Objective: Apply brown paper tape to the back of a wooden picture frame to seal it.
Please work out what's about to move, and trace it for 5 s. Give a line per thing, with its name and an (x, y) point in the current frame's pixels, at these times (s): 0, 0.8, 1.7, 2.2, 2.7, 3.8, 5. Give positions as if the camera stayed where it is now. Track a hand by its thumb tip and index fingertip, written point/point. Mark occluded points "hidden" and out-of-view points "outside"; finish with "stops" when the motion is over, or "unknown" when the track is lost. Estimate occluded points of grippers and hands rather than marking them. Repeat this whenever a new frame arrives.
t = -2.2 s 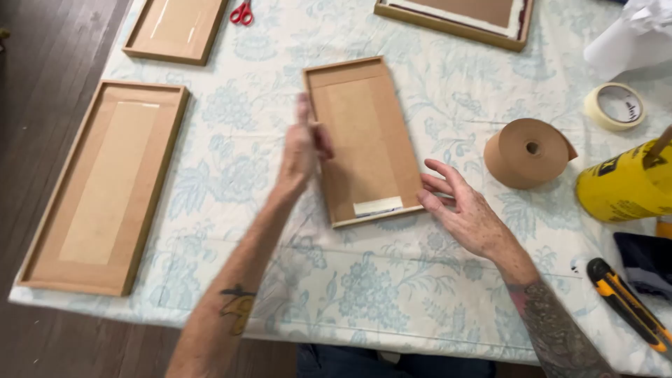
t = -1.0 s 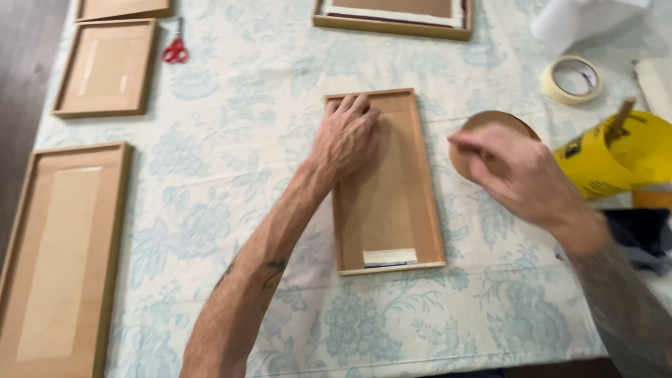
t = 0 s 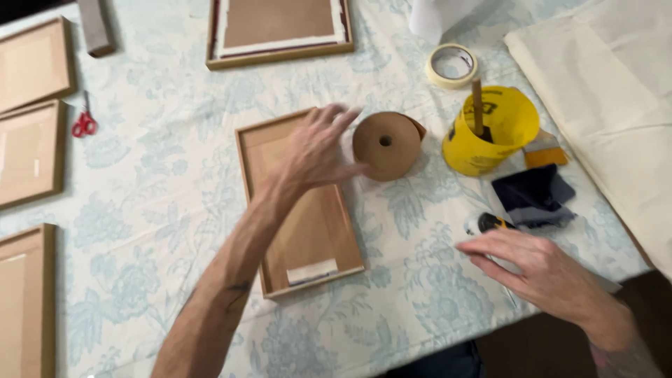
roll of brown paper tape: (386, 145) (350, 226) (339, 243) (345, 251) (344, 257) stops
left hand: (374, 173)/(361, 110) (294, 273)/(273, 219) (260, 309)/(254, 293) (253, 298)/(248, 295) (251, 297)/(245, 290) (248, 298)/(248, 289) (252, 297)/(254, 288)
right hand: (474, 267)/(458, 247) (335, 264)/(357, 214) (319, 286)/(325, 236) (324, 291)/(332, 238) (319, 294)/(324, 239) (319, 291)/(326, 236) (324, 291)/(329, 244)

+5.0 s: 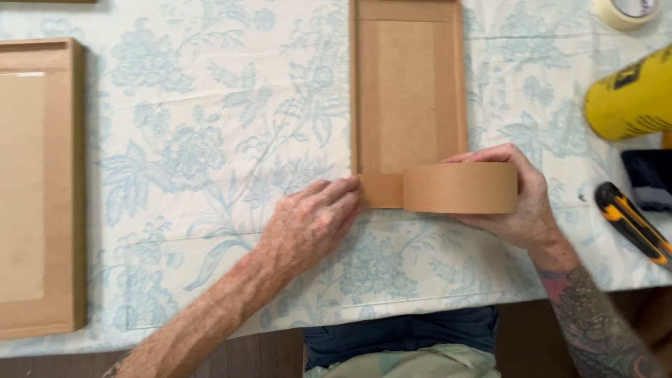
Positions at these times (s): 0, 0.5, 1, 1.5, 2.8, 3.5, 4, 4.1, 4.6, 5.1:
roll of brown paper tape: (460, 188) (560, 181) (548, 181) (522, 186) (609, 182) (606, 133) outside stops
left hand: (355, 201)/(357, 192) (362, 202)/(363, 194) (359, 204)/(359, 195) (354, 205)/(355, 194) (464, 192)/(455, 187) (632, 341)/(622, 318) (658, 248)/(663, 201) (647, 222)/(636, 189) (638, 173)/(626, 162) (646, 167)/(631, 160)
right hand: (449, 216)/(473, 165) (547, 213)/(567, 158) (540, 212)/(552, 158) (524, 211)/(525, 164) (593, 194)/(643, 140) (624, 132)/(638, 75) (667, 240)/outside (669, 215)/outside (657, 172)/(639, 163) (658, 174)/(649, 161)

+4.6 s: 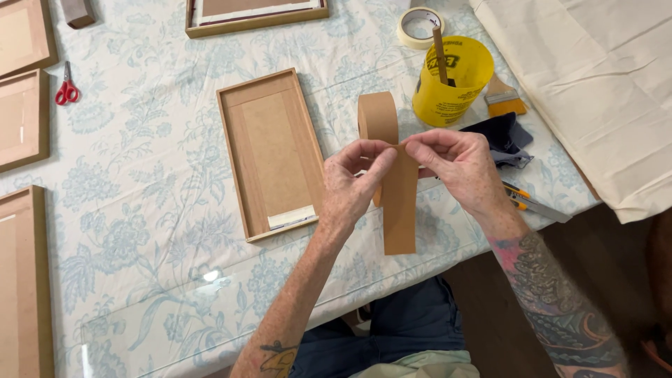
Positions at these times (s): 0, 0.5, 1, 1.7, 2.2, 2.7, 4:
left hand: (392, 151)/(388, 146) (388, 145)/(390, 143) (388, 147)/(388, 143) (397, 150)/(394, 147) (409, 160)/(405, 153) (408, 165)/(402, 157) (408, 171)/(404, 165)
right hand: (410, 145)/(406, 142) (417, 146)/(417, 139) (414, 149)/(417, 142) (418, 149)/(417, 143) (406, 152)/(409, 142) (422, 160)/(417, 147) (420, 168)/(417, 161)

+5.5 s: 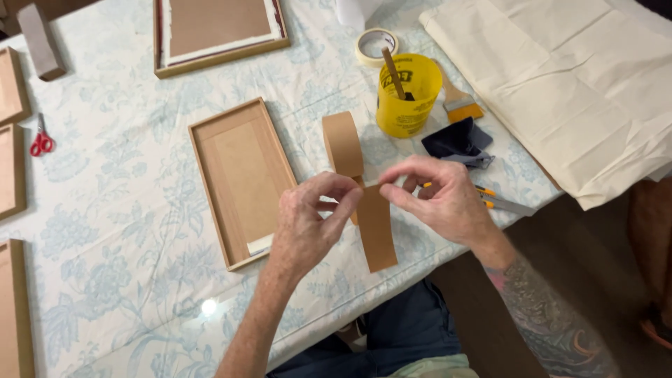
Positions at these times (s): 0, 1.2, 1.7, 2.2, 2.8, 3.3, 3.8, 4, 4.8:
black and orange utility knife: (486, 198) (486, 198) (463, 189) (545, 163) (480, 148) (451, 144) (447, 137) (454, 134) (550, 145)
left hand: (363, 193)/(360, 191) (337, 202)/(347, 188) (358, 201)/(351, 181) (359, 185)/(354, 168) (338, 172)/(341, 165) (371, 186)/(361, 168) (370, 185)/(362, 176) (368, 188)/(359, 178) (347, 170)/(355, 157)
right hand: (382, 189)/(377, 177) (379, 194)/(380, 191) (450, 194)/(455, 169) (509, 168)/(527, 150) (462, 154)/(466, 143) (433, 147)/(435, 138) (433, 137)/(434, 137) (444, 133)/(443, 136) (536, 144)/(523, 157)

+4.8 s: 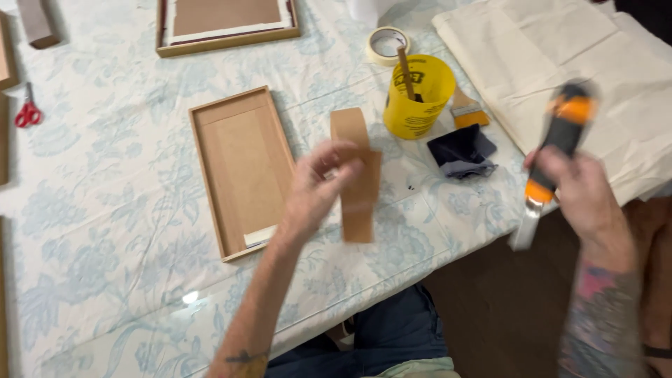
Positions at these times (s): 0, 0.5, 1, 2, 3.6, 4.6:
cut strip of brown paper tape: (360, 197) (334, 121) (313, 122) (280, 285) stops
black and orange utility knife: (556, 155) (464, 190) (468, 196) stops
black foam brush with wooden handle: (406, 76) (406, 76) (406, 76) (404, 77) (470, 88) (262, 291)
left hand: (354, 165)/(363, 152) (331, 102)/(324, 83) (276, 100)/(272, 91) (431, 132)/(368, 59) (376, 165)/(323, 109) (229, 314)/(229, 309)
right hand: (543, 154)/(528, 165) (468, 209)/(459, 178) (361, 144)/(339, 98) (395, 77)/(412, 74) (473, 89)/(473, 83) (272, 281)/(272, 282)

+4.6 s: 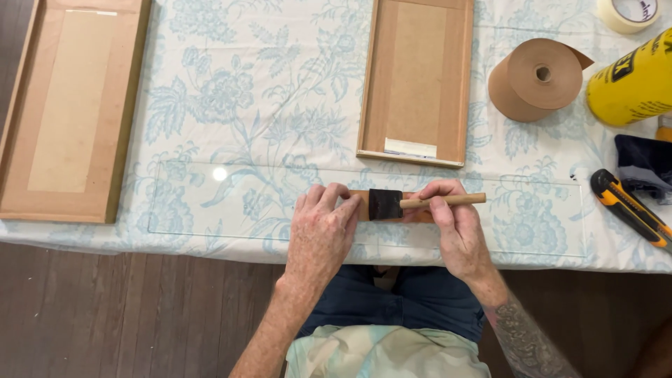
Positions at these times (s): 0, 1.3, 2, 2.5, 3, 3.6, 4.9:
cut strip of brown paper tape: (388, 207) (388, 207) (388, 207) (388, 207) (388, 207) (447, 216) (415, 153)
black foam brush with wooden handle: (422, 203) (528, 202) (412, 193) (356, 199) (430, 165) outside outside
left hand: (354, 207)/(356, 203) (357, 206)/(356, 205) (463, 265)/(442, 216) (471, 262)/(434, 209) (454, 257)/(441, 216) (465, 223)/(496, 207) (371, 158)/(368, 108)
right hand: (434, 198)/(420, 199) (522, 196)/(514, 195) (414, 198)/(405, 187) (350, 202)/(369, 200) (438, 171)/(426, 159) (666, 54)/outside (470, 155)/(482, 145)

